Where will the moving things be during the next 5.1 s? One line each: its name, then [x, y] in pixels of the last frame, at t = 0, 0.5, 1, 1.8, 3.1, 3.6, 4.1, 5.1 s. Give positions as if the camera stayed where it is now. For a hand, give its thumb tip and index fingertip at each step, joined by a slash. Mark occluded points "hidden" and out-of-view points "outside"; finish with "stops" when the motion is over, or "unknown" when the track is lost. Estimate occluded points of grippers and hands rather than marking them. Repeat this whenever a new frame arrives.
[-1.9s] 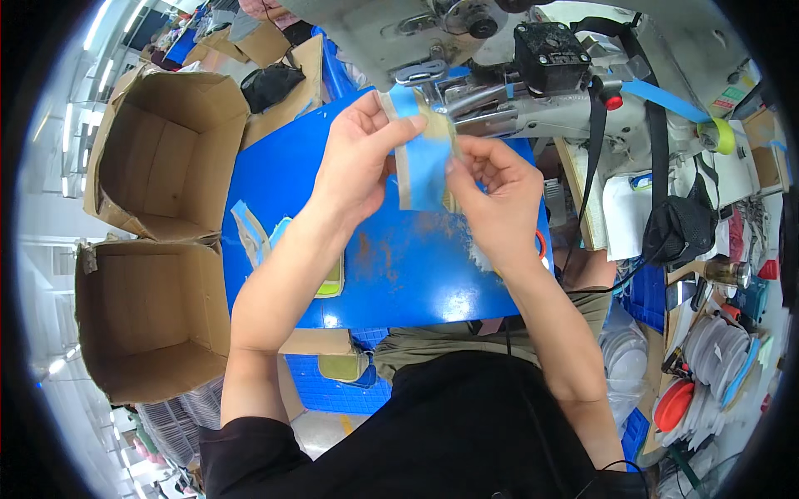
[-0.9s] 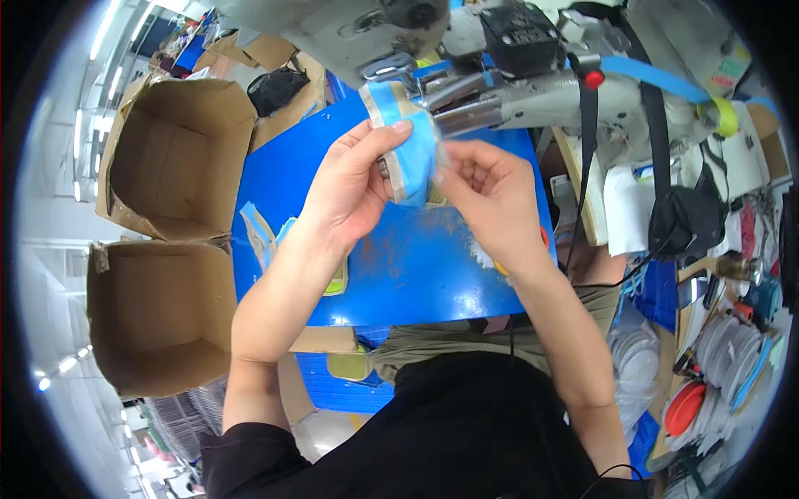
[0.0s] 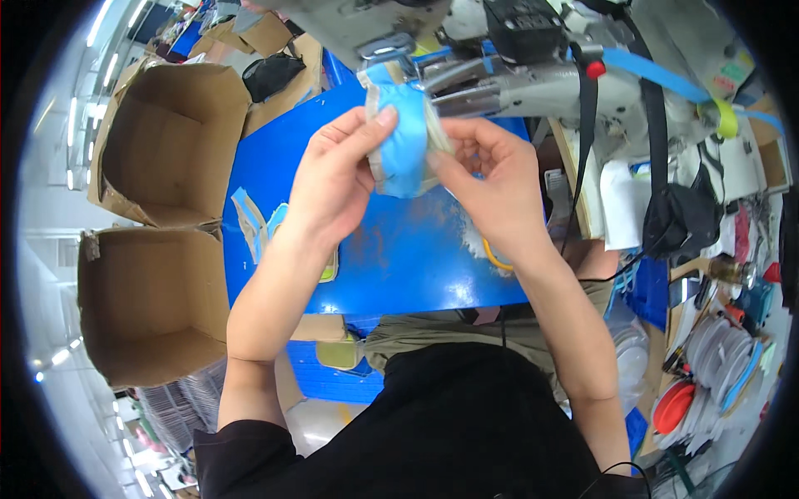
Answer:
blue and beige mesh pouch: [404, 135] [411, 139] [403, 124] [411, 114] [429, 130] [396, 120] [407, 127] [393, 128]
left hand: [386, 112]/[405, 116] [405, 118]/[413, 125] [413, 129]/[420, 128] [428, 150]/[434, 131] [450, 155]/[443, 133] [425, 164]/[407, 133] [410, 125]/[424, 127] [409, 126]/[411, 113]
right hand: [434, 161]/[432, 135] [439, 169]/[438, 150] [429, 151]/[435, 126] [449, 154]/[447, 127] [491, 143]/[480, 130] [483, 121]/[469, 124] [440, 151]/[443, 131] [413, 148]/[424, 134]

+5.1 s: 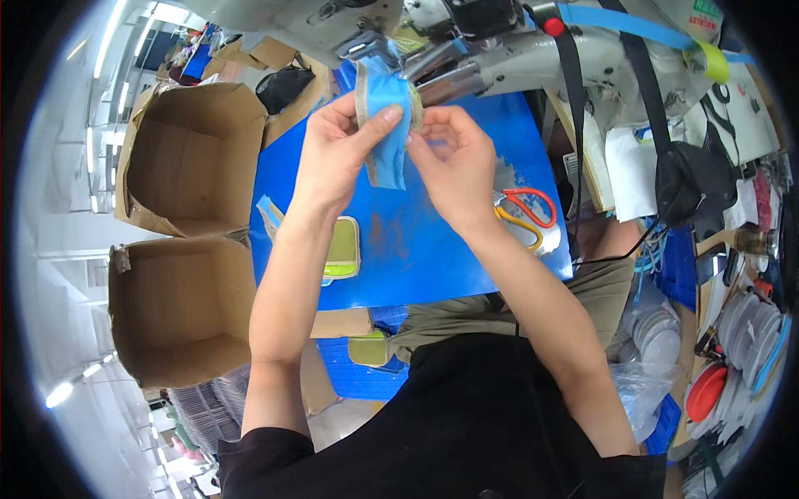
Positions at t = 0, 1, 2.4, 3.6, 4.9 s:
blue and beige mesh pouch: [387, 119] [397, 106] [415, 146] [422, 140] [396, 106]
left hand: [399, 113]/[401, 102] [417, 118]/[408, 103] [386, 86]/[392, 86] [387, 87]/[391, 94] [383, 100]/[384, 101]
right hand: [410, 136]/[418, 121] [426, 132]/[426, 114] [419, 130]/[421, 120] [517, 66]/[511, 61] [424, 107]/[426, 98]

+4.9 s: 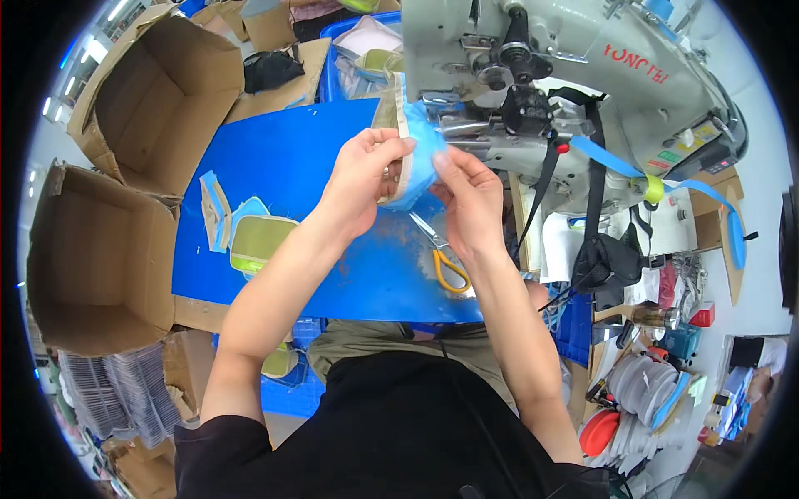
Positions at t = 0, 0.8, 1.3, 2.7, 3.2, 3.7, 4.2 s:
blue and beige mesh pouch: [415, 147] [416, 138] [359, 222] [370, 217] [410, 249] [419, 334] [410, 324]
left hand: [413, 140]/[403, 138] [419, 118]/[421, 122] [332, 194]/[352, 188] [367, 236]/[368, 206] [357, 224]/[359, 199] [373, 304]/[404, 308] [357, 295]/[374, 317]
right hand: [439, 159]/[436, 150] [748, 123]/[736, 123] [484, 267]/[492, 242] [412, 287]/[434, 234] [454, 264]/[463, 241] [472, 293]/[461, 314] [467, 293]/[466, 312]

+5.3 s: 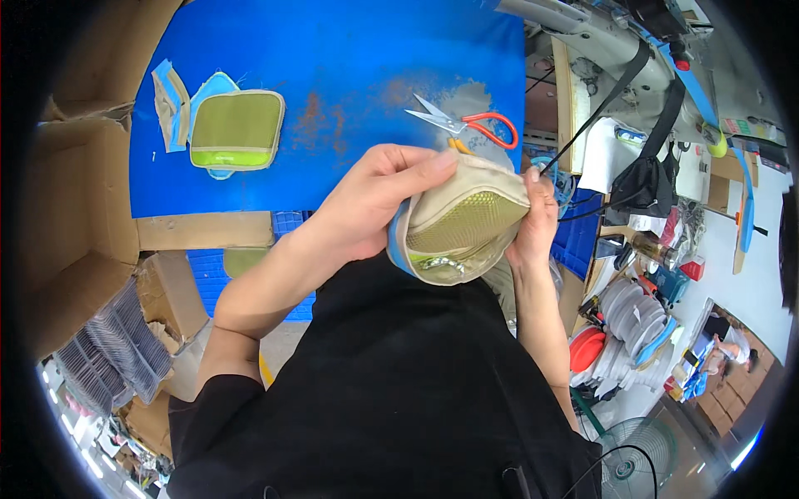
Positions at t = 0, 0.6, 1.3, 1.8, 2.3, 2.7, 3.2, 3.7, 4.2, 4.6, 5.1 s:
blue and beige mesh pouch: [458, 218] [473, 186] [484, 208] [471, 214] [459, 201] [441, 215] [465, 198] [457, 196] [418, 163] outside hidden
left hand: [452, 150]/[469, 180] [442, 156]/[442, 137] [438, 162]/[459, 174] [423, 177]/[436, 194] [473, 171]/[459, 189] [433, 188]/[433, 204] [396, 169]/[429, 174] [382, 153]/[426, 156] [341, 126]/[337, 124] [364, 67]/[353, 55] [150, 130]/[148, 134]
right hand: [535, 173]/[512, 178] [518, 140]/[498, 173] [560, 162]/[558, 197] [551, 169]/[552, 202] [467, 158]/[481, 177] [491, 144]/[490, 177] [567, 146]/[546, 150] [546, 146]/[526, 152] [497, 164]/[518, 173] [489, 167]/[501, 139] [471, 177]/[477, 156]

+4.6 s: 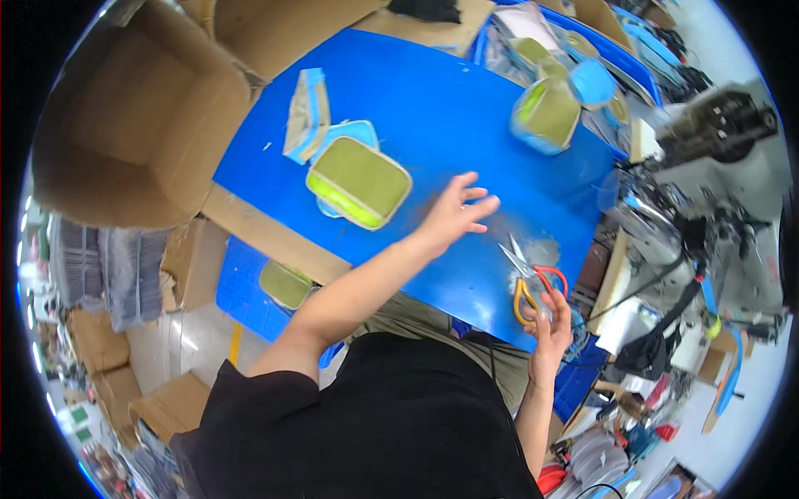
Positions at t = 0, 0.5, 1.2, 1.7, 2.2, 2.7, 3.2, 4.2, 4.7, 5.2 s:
blue and beige fabric loop: [307, 115] [296, 108] [494, 242] [468, 251] [479, 252] [520, 276] [523, 279] [525, 261] [521, 268] [475, 297]
left hand: [491, 200]/[480, 180] [285, 126]/[279, 126] [466, 176]/[484, 170] [429, 147]/[461, 135] [435, 142]/[460, 132] [527, 283]/[535, 278] [542, 253]/[546, 224] [547, 284]/[536, 198] [533, 274]/[533, 225] [353, 161]/[354, 140]
right hand: [540, 312]/[555, 292] [523, 313]/[532, 299] [477, 311]/[488, 308] [462, 365]/[485, 361] [506, 348]/[512, 343] [516, 311]/[519, 308] [532, 317]/[533, 316] [545, 307]/[541, 302] [542, 303]/[542, 297] [487, 322]/[488, 315]

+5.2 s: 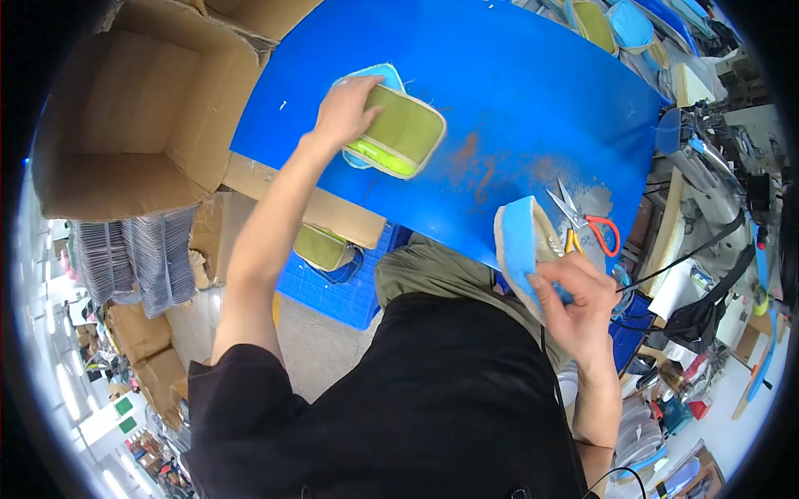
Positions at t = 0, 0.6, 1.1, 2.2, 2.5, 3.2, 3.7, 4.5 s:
blue and beige fabric loop: [527, 249] [525, 270] [567, 285] [615, 261] [617, 274] [613, 278] [623, 255] [642, 154]
green mesh pocket panel: [397, 131] [565, 231] [597, 253] [679, 277] [678, 277] [674, 278] [692, 253] [673, 235]
left hand: [380, 106]/[378, 84] [523, 244]/[531, 221] [570, 251]/[576, 239] [625, 213]/[627, 203] [614, 221]/[612, 213] [606, 225]/[603, 224] [638, 208]/[635, 187] [680, 116]/[678, 111]
right hand: [540, 281]/[541, 272] [557, 283]/[558, 270] [595, 296]/[605, 289] [631, 291]/[640, 289] [639, 297]/[646, 298] [638, 291]/[648, 307] [646, 271]/[651, 262] [681, 187]/[664, 160]

